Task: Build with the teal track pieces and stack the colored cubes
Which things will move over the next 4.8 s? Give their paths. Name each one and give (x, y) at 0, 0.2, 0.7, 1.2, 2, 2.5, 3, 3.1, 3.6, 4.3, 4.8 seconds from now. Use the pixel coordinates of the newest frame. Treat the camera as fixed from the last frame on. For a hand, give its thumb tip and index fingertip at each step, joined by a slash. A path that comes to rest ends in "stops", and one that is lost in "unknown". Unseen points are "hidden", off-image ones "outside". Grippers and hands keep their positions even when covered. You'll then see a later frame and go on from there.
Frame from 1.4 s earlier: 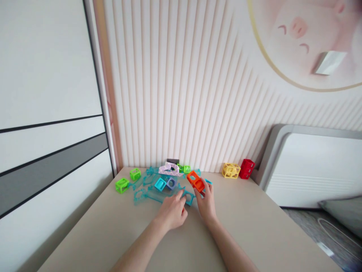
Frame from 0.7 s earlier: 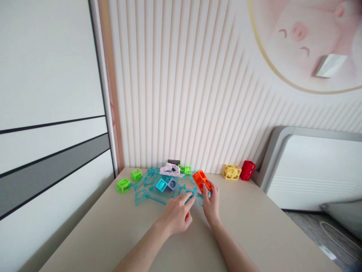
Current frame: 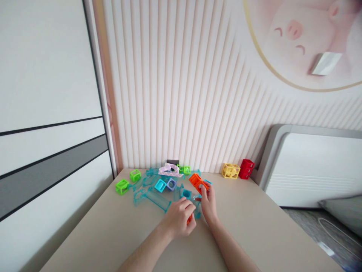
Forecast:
orange cube: (195, 180) (194, 181) (193, 183) (183, 187) (178, 189) (176, 192) (176, 192) (175, 189) (179, 194) (181, 202) (178, 198)
orange cube: (203, 187) (202, 187) (202, 188) (193, 194) (186, 197) (185, 197) (185, 197) (186, 195) (196, 190) (192, 193) (190, 197)
orange cube: (189, 219) (187, 211) (168, 190) (169, 203) (169, 207) (169, 206) (168, 206) (167, 205) (168, 206) (168, 207) (167, 212)
left hand: (191, 216)/(195, 214) (188, 207)/(191, 209) (168, 185)/(168, 183) (169, 194)/(173, 187) (169, 196)/(172, 188) (168, 193)/(169, 194) (168, 193)/(168, 196) (168, 193)/(168, 196) (171, 196)/(170, 199) (174, 199)/(175, 196) (174, 197)/(178, 196)
right hand: (203, 185)/(202, 182) (203, 185)/(201, 182) (201, 188)/(200, 185) (192, 198)/(191, 195) (184, 206)/(179, 197) (184, 208)/(177, 202) (184, 207)/(179, 200) (185, 205)/(182, 197) (194, 195)/(195, 186) (188, 200)/(189, 196) (187, 207)/(184, 209)

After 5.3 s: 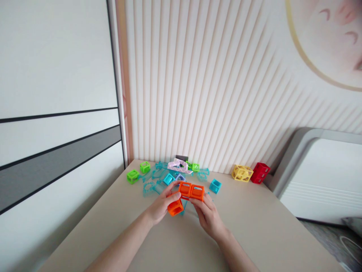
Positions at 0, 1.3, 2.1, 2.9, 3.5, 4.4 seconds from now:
orange cube: (185, 190) (188, 192) (190, 198) (196, 189) (188, 196) (191, 192)
orange cube: (197, 193) (200, 194) (202, 197) (208, 193) (201, 197) (204, 195)
orange cube: (175, 206) (177, 206) (180, 208) (178, 199) (172, 191) (179, 189)
left hand: (181, 194)/(183, 184) (184, 201)/(186, 186) (184, 211)/(191, 204) (184, 207)/(180, 186) (173, 189)/(173, 182) (181, 194)/(181, 179)
right hand: (196, 206)/(188, 201) (197, 201)/(201, 186) (198, 198)/(198, 184) (206, 191)/(206, 188) (198, 196)/(198, 194) (196, 198)/(198, 200)

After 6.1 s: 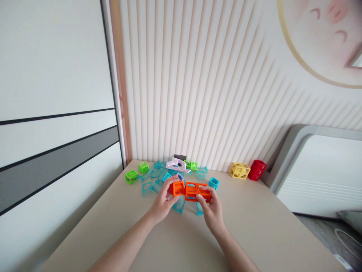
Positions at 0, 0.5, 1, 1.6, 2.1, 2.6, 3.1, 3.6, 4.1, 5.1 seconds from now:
orange cube: (191, 191) (190, 192) (191, 191) (189, 192) (186, 191) (187, 191) (184, 187) (186, 191) (187, 192) (188, 194)
orange cube: (204, 193) (203, 193) (204, 194) (202, 195) (198, 192) (199, 193) (196, 187) (198, 193) (199, 194) (201, 194)
left hand: (179, 194)/(178, 180) (180, 195)/(180, 178) (180, 194)/(178, 175) (180, 193)/(175, 176) (179, 191)/(174, 175) (180, 192)/(175, 174) (176, 188)/(171, 170) (181, 195)/(175, 176) (182, 195)/(175, 177) (182, 201)/(178, 183)
right hand: (198, 194)/(200, 190) (198, 198)/(200, 192) (197, 200)/(199, 196) (198, 201)/(202, 190) (194, 198)/(198, 179) (194, 201)/(199, 183) (199, 195)/(200, 187) (193, 198)/(198, 184) (194, 200)/(199, 190) (195, 200)/(199, 192)

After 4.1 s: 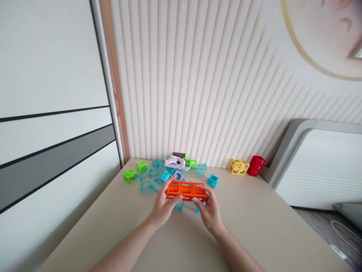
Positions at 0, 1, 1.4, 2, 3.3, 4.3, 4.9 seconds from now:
orange cube: (186, 190) (187, 191) (188, 191) (187, 188) (191, 187) (199, 186) (237, 169)
orange cube: (199, 192) (201, 191) (202, 191) (201, 189) (201, 181) (207, 178) (245, 166)
orange cube: (173, 190) (174, 191) (175, 190) (175, 188) (181, 192) (191, 195) (229, 174)
left hand: (181, 194)/(174, 175) (181, 200)/(177, 181) (182, 198)/(177, 181) (183, 194)/(175, 175) (182, 190)/(182, 185) (187, 197)/(188, 193) (190, 202)/(192, 205)
right hand: (193, 198)/(198, 188) (194, 198)/(198, 190) (194, 199)/(197, 189) (194, 195)/(199, 183) (201, 189)/(203, 178) (204, 194)/(201, 182) (230, 177)/(234, 173)

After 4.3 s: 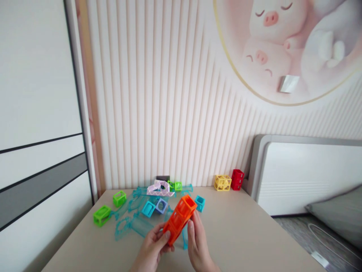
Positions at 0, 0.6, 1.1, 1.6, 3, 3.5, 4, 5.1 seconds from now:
orange cube: (179, 218) (218, 189) (250, 193) (247, 188) (239, 190) stops
orange cube: (187, 207) (224, 185) (251, 187) (248, 182) (241, 184) stops
orange cube: (171, 231) (211, 194) (247, 198) (245, 193) (237, 195) stops
teal cube: (200, 203) (200, 203) (200, 203) (200, 203) (200, 199) (168, 239) (166, 242) (162, 235)
teal cube: hidden (179, 219) (179, 219) (179, 219) (179, 219) (179, 219) (179, 219) (184, 209)
left hand: (171, 232)/(173, 226) (174, 238)/(177, 240) (181, 248)/(182, 256) unknown
right hand: (189, 223)/(185, 209) (214, 197)/(218, 191) (246, 197)/(250, 195) (243, 194)/(251, 192) (201, 203)/(202, 196) (172, 246)/(171, 239) (173, 257)/(169, 238) (186, 213)/(186, 209)

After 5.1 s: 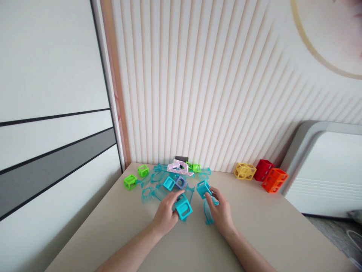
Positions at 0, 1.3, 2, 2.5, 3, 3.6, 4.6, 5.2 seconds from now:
teal cube: (183, 208) (185, 210) (180, 216) (180, 217) (180, 217) (181, 221) (191, 198) (191, 198)
teal cube: (204, 190) (195, 201) (193, 210) (193, 211) (194, 212) (196, 221) (204, 202) (203, 202)
left hand: (176, 208)/(185, 192) (180, 209)/(186, 194) (188, 213)/(189, 203) (189, 214)/(192, 203) (190, 217)/(192, 208) (185, 213)/(190, 205) (169, 192)/(171, 185) (169, 191)/(173, 186)
right hand: (206, 194)/(206, 190) (201, 206)/(198, 204) (195, 217)/(192, 216) (197, 216)/(193, 216) (196, 220)/(191, 219) (195, 227)/(189, 226) (199, 209)/(196, 206) (198, 210)/(196, 207)

